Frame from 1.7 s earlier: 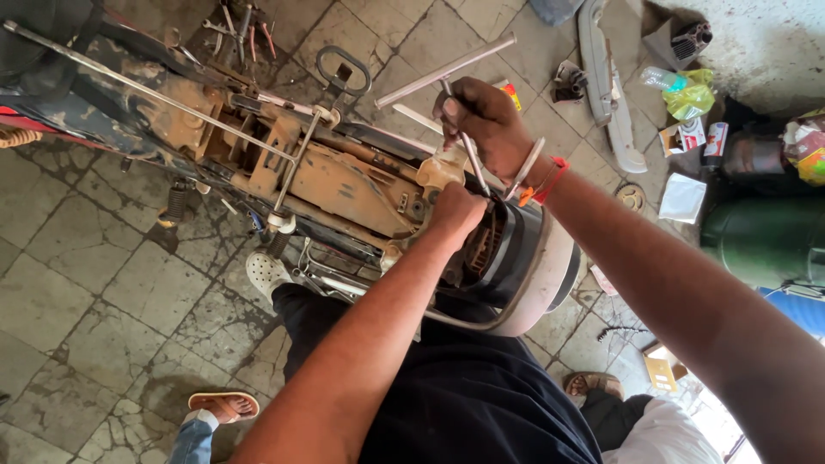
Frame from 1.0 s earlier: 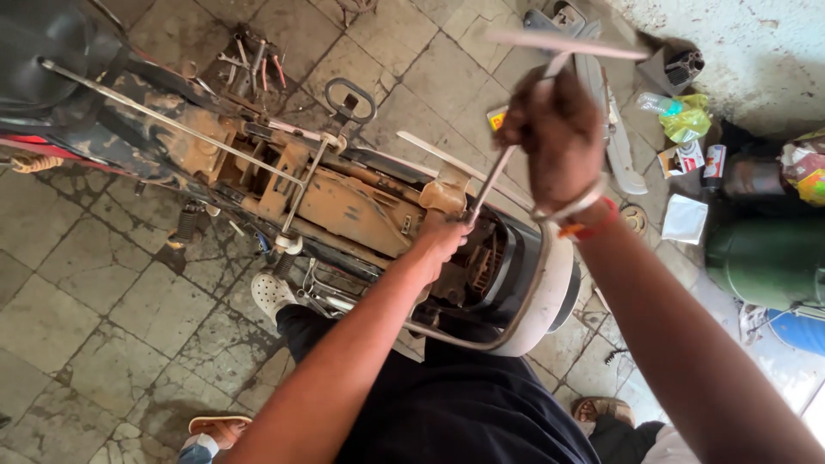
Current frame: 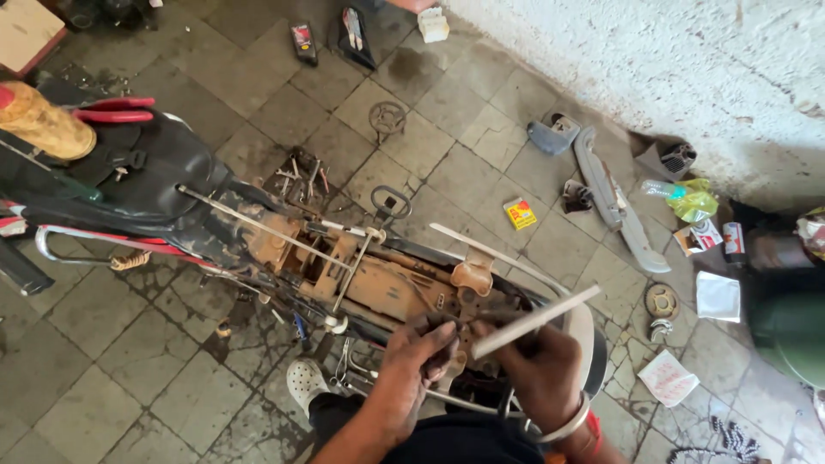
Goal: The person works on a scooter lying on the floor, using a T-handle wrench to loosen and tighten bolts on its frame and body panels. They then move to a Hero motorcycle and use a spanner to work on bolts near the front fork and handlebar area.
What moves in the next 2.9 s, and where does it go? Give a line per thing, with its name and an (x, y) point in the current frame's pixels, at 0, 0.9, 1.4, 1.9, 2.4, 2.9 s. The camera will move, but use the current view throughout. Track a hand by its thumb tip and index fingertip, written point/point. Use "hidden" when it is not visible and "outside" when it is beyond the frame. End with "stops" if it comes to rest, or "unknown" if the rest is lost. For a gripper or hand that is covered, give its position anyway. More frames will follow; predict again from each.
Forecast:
steel T-handle socket wrench: (522, 345) (515, 448) (514, 453) (656, 377) (653, 429) (622, 422)
small bolt with nut: (462, 330) (462, 373) (460, 366) (394, 379) hidden hidden
left hand: (455, 331)/(454, 334) (449, 367)/(461, 380) (445, 362)/(456, 380) (393, 366)/(401, 385) (441, 306)/(425, 295) (430, 305)/(423, 299)
right hand: (485, 339)/(488, 331) (479, 394)/(470, 374) (471, 379)/(477, 364) (657, 318)/(656, 315) (663, 359)/(644, 364) (618, 364)/(606, 362)

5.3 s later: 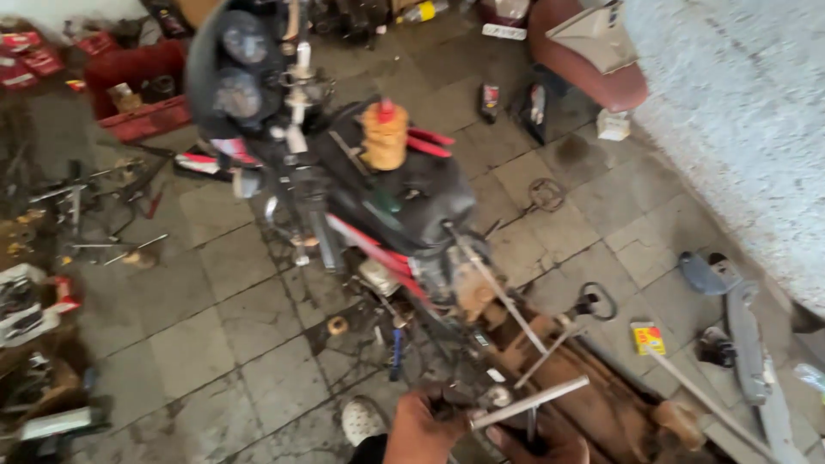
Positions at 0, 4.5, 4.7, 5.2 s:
steel T-handle socket wrench: (530, 410) (98, 33) (75, 20) (207, 207)
small metal spanner: hidden (103, 145) (79, 54) hidden
motorcycle handlebar: (299, 110) outside outside outside
left hand: (476, 418)/(471, 411) (108, 131)/(118, 141) (83, 36)/(73, 59) outside
right hand: (496, 435)/(498, 414) outside/(114, 8) outside (287, 184)/(261, 186)

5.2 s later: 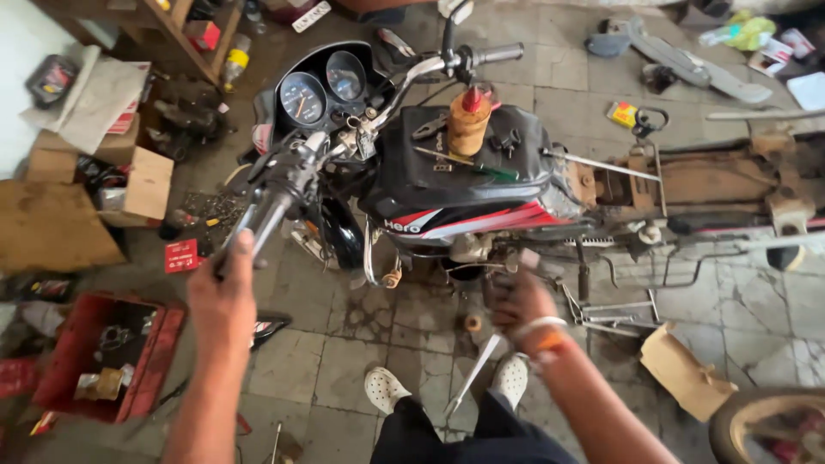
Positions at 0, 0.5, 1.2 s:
steel T-handle socket wrench: (491, 345) (611, 351) (614, 338)
motorcycle handlebar: (367, 126) (416, 119) (414, 124)
left hand: (247, 240)/(259, 266) (267, 212)/(269, 242) (274, 202)/(277, 233)
right hand: (527, 263)/(507, 286) (619, 325)/(609, 320) (613, 286)/(610, 303)

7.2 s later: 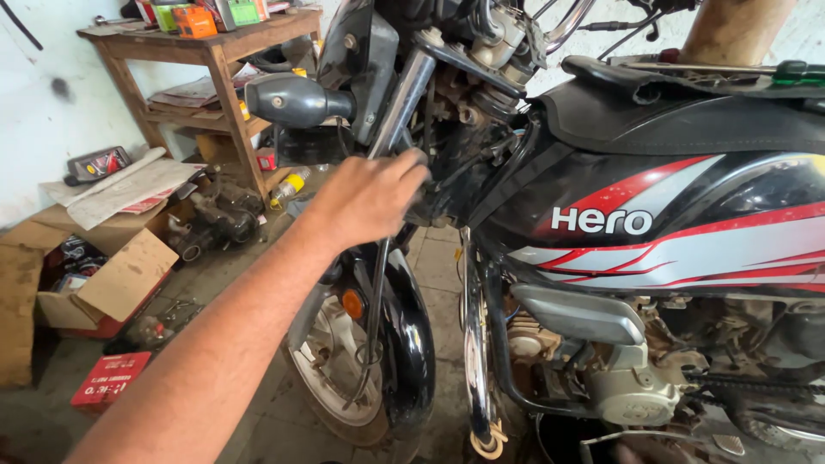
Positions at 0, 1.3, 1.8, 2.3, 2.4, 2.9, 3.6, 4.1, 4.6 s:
small metal spanner: hidden hidden hidden (396, 181) (392, 192) (403, 192) (419, 191) (407, 197) (406, 201)
left hand: (404, 192)/(412, 176) (410, 169)/(421, 149) (418, 213)/(415, 149) (394, 196)/(401, 176) (380, 201)/(392, 182) (404, 161)/(419, 139) (418, 199)/(413, 153) (399, 199)/(396, 195) (410, 215)/(410, 216)

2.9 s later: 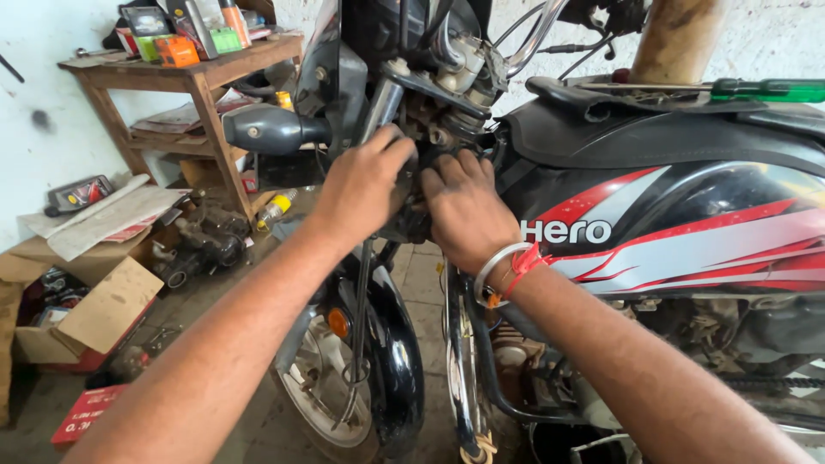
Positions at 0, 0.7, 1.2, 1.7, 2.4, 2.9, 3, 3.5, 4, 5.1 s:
small metal spanner: (394, 210) (409, 210) (398, 215) (397, 218) (390, 239) hidden hidden hidden (415, 223) (412, 241)
left hand: (394, 181)/(409, 159) (408, 217)/(403, 173) (390, 217)/(388, 213) (402, 232)/(401, 233) (380, 264)/(386, 272) (414, 165)/(417, 166) (407, 176)/(414, 177) (385, 210)/(381, 200) (414, 216)/(429, 212) (404, 268)/(398, 269)
right hand: (440, 208)/(430, 185) (441, 212)/(432, 187) (437, 208)/(432, 188) (433, 209)/(431, 192) (439, 209)/(428, 189) (430, 228)/(428, 189) (435, 221)/(430, 184) (439, 215)/(422, 190) (423, 216)/(425, 200) (440, 214)/(432, 200)

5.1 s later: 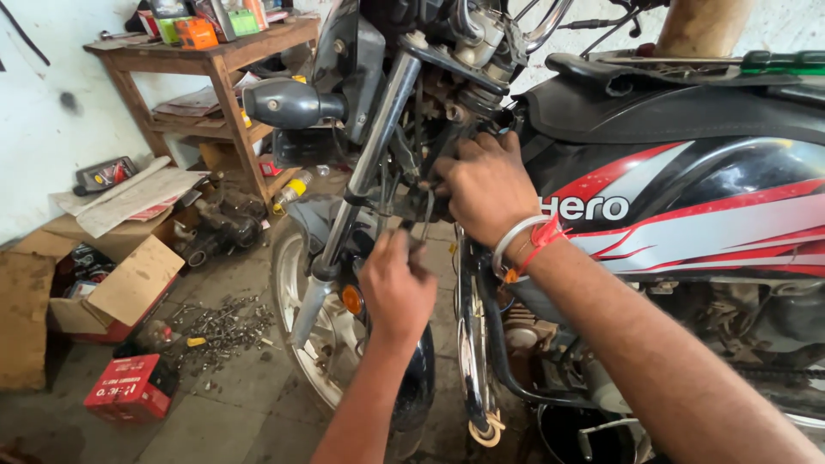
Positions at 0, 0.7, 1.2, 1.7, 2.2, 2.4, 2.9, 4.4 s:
small metal spanner: (423, 219) (424, 148) (426, 183) (427, 214) (431, 217) (428, 218) (416, 216) (444, 214)
left hand: (416, 246)/(409, 247) (402, 113)/(399, 108) (398, 184)/(423, 156) (443, 214)/(441, 199) (433, 222)/(439, 231) (429, 235)/(435, 244) (403, 227)/(411, 248) (443, 203)/(441, 201)
right hand: (452, 190)/(444, 176) (449, 187)/(451, 171) (462, 191)/(442, 167) (449, 212)/(456, 197) (470, 185)/(457, 174) (465, 184)/(456, 175) (459, 186)/(455, 168) (446, 181)/(471, 153)

